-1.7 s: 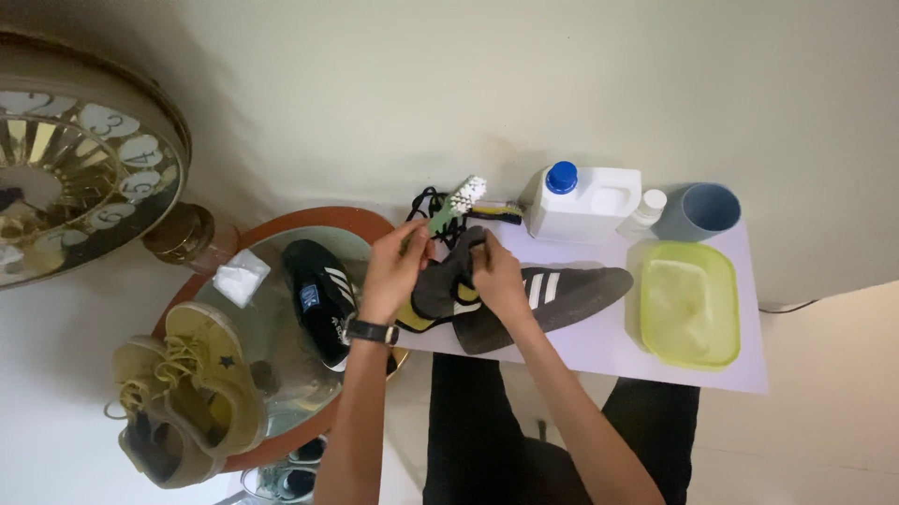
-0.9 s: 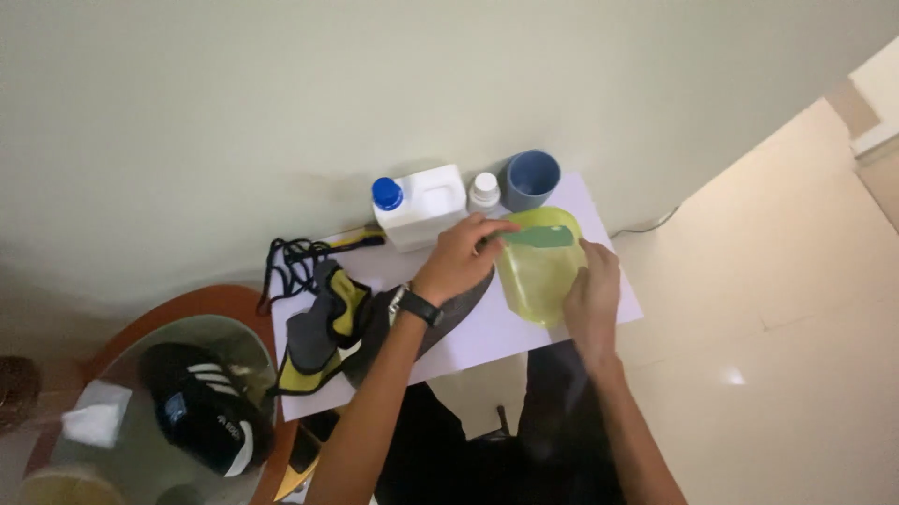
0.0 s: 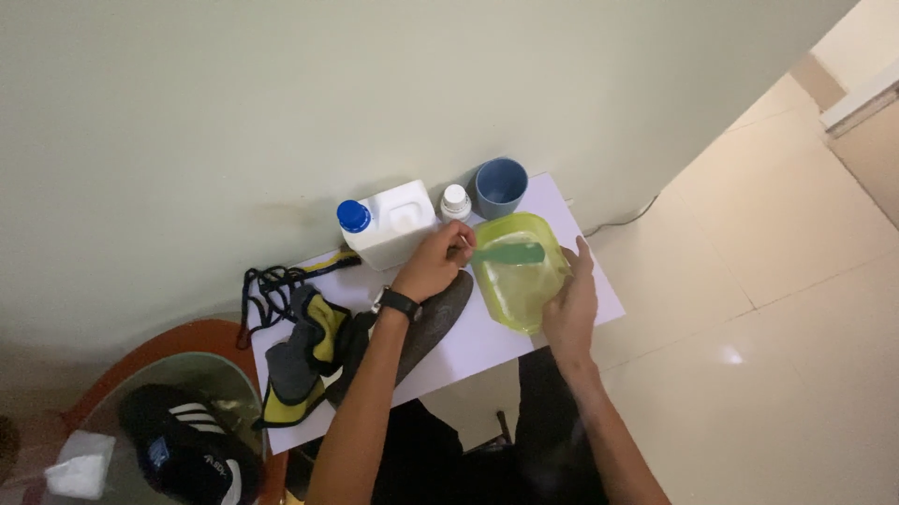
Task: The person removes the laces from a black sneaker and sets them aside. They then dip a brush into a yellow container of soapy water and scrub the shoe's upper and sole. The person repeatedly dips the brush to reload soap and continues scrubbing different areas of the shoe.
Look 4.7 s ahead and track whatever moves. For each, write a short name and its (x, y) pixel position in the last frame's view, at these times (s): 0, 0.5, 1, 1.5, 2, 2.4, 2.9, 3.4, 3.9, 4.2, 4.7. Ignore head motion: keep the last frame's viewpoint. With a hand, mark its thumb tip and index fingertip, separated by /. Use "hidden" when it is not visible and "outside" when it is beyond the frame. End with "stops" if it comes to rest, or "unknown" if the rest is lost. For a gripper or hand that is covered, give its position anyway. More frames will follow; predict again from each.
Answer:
green scrub brush with white bristles: (500, 254) (498, 253) (502, 237) (341, 327) (326, 396) (311, 409) (305, 394) (330, 364) (368, 354) (372, 350) (406, 352)
black sneaker with white stripes: (419, 330) (419, 330) (419, 330) (401, 339) (412, 355) (421, 342) (424, 341) (414, 343) (423, 341) (421, 340) (413, 329)
left hand: (469, 247)/(473, 243) (467, 250)/(475, 242) (462, 241)/(477, 230) (311, 361)/(335, 347) (308, 409)/(313, 421) (292, 420)/(305, 440) (276, 396)/(288, 427) (296, 374)/(306, 390) (336, 362)/(343, 382) (351, 359)/(345, 373) (374, 358)/(385, 392)
right hand: (572, 283)/(583, 237) (570, 286)/(584, 235) (572, 278)/(573, 245) (437, 340)/(414, 291) (395, 354)/(414, 315) (413, 318)/(429, 305) (428, 308)/(441, 315) (429, 315)/(432, 321) (443, 323)/(436, 317) (444, 331)/(425, 316) (420, 366)/(414, 311)

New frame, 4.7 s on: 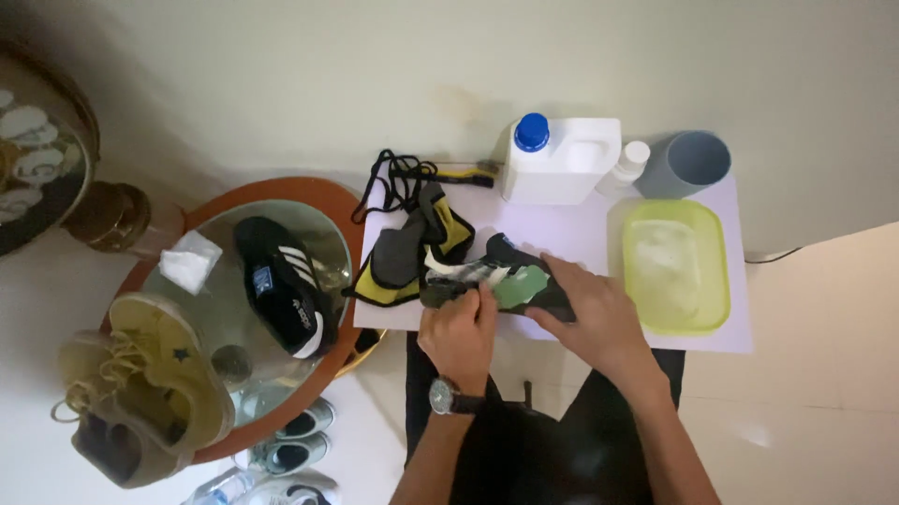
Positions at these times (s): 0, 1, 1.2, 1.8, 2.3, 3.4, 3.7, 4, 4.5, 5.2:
green scrub brush with white bristles: (514, 290) (482, 305) (504, 269) (491, 284) (491, 278) (472, 298) (496, 262) (494, 268) (502, 263) (490, 268)
left hand: (481, 283)/(478, 319) (470, 329)/(460, 338) (489, 295)/(482, 313) (478, 304)/(469, 334) (476, 295)/(465, 326) (460, 321)/(455, 334) (484, 285)/(475, 277) (478, 283)/(470, 311) (487, 278)/(478, 306) (473, 289)/(462, 315)
right hand: (531, 310)/(543, 255) (553, 276)/(546, 252) (547, 279)/(541, 255) (545, 283)/(545, 249) (540, 286)/(541, 258) (540, 274)/(535, 246) stops

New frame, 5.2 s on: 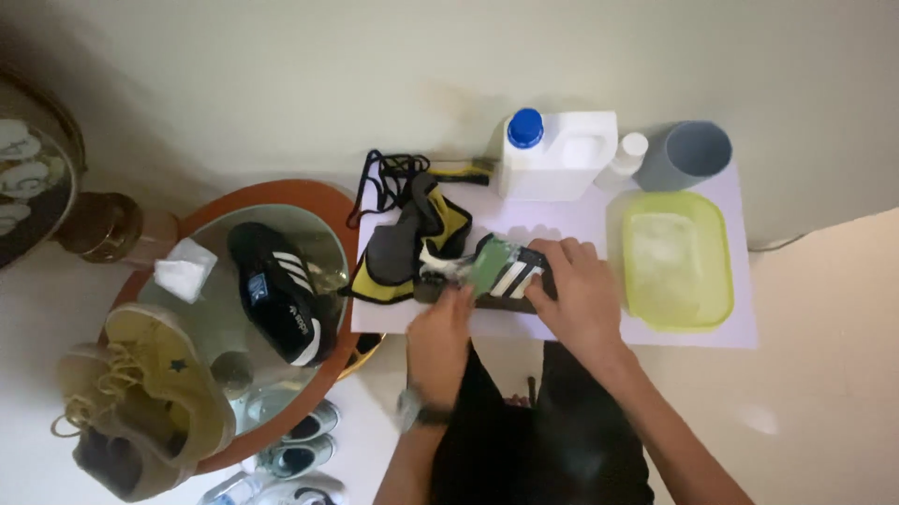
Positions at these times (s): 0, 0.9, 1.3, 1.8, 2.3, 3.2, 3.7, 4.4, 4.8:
green scrub brush with white bristles: (486, 268) (503, 272) (464, 272) (463, 279) (486, 286) (456, 291) (480, 277) (486, 265) (496, 272)
left hand: (469, 290)/(458, 317) (494, 288)/(485, 317) (451, 297)/(459, 323) (456, 306)/(457, 323) (478, 316)/(475, 322) (446, 317)/(438, 339) (468, 305)/(471, 325) (473, 282)/(462, 315) (481, 286)/(470, 319)

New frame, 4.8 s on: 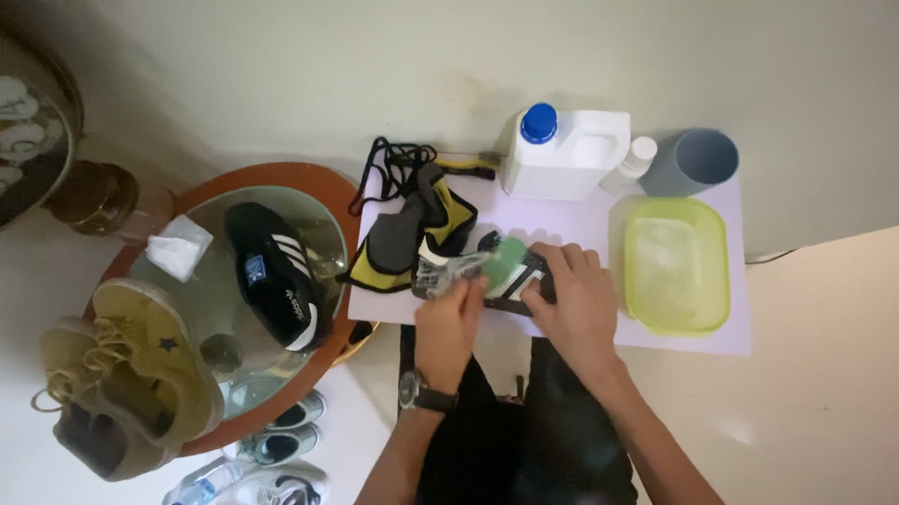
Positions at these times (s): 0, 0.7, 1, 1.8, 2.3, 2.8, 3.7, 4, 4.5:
green scrub brush with white bristles: (500, 267) (495, 266) (490, 260) (469, 294) (470, 304) (460, 304) (473, 269) (471, 264) (453, 259)
black sneaker with white stripes: (517, 281) (516, 279) (511, 277) (508, 276) (507, 280) (505, 274) (508, 276) (503, 284) (499, 276)
left hand: (485, 280)/(471, 312) (484, 277)/(472, 307) (476, 273)/(466, 300) (458, 319)/(448, 334) (457, 327)/(447, 344) (446, 321)/(436, 351) (454, 294)/(459, 306) (457, 288)/(452, 309) (438, 277)/(428, 309)

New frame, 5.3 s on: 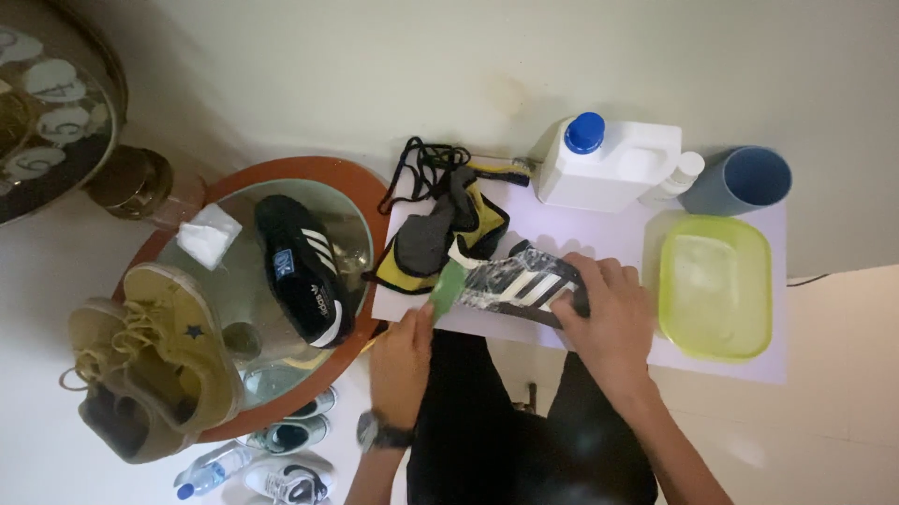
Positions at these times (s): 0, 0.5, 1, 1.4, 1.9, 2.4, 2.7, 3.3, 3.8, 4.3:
green scrub brush with white bristles: (445, 292) (445, 287) (475, 298) (526, 271) (533, 282) (532, 291) (560, 272) (553, 274) (478, 278) (713, 264)
black sneaker with white stripes: (528, 286) (529, 281) (528, 284) (538, 288) (540, 292) (541, 298) (535, 294) (536, 294) (525, 277) (501, 275)
left hand: (432, 308)/(421, 340) (430, 311)/(427, 334) (462, 321)/(452, 336) (511, 294)/(499, 308) (516, 301)/(508, 318) (515, 305)/(497, 337) (547, 282)/(524, 315) (535, 288)/(525, 297) (454, 292)/(455, 332) (689, 274)/(678, 250)
right hand: (568, 293)/(571, 261) (565, 284)/(571, 256) (567, 294)/(570, 259) (568, 295)/(571, 262) (569, 296)/(571, 266) (564, 300)/(569, 272) (566, 299)/(577, 274) (566, 294)/(599, 239) (575, 275)/(593, 228) (763, 302)/(767, 271)

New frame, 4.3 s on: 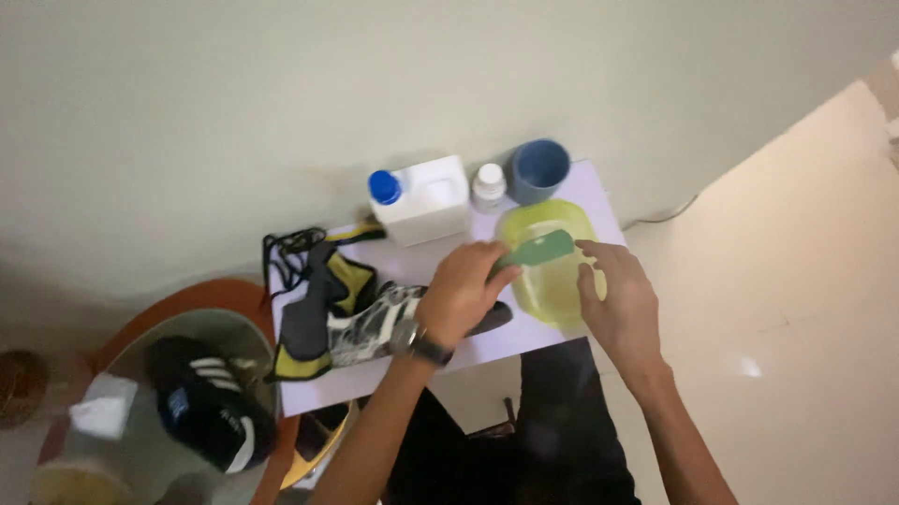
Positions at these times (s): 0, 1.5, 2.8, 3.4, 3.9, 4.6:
green scrub brush with white bristles: (535, 252) (524, 252) (421, 290) (401, 332) (399, 341) (408, 318)
black sneaker with white stripes: (395, 321) (395, 321) (440, 318) stops
left hand: (521, 268)/(508, 251) (504, 241)/(502, 244) (396, 312)/(399, 303) (394, 363)/(392, 356) (396, 376)/(392, 376) (403, 349)/(402, 343)
right hand: (588, 267)/(579, 241) (601, 273)/(589, 237) (469, 299)/(457, 268) (449, 300)/(429, 257) stops

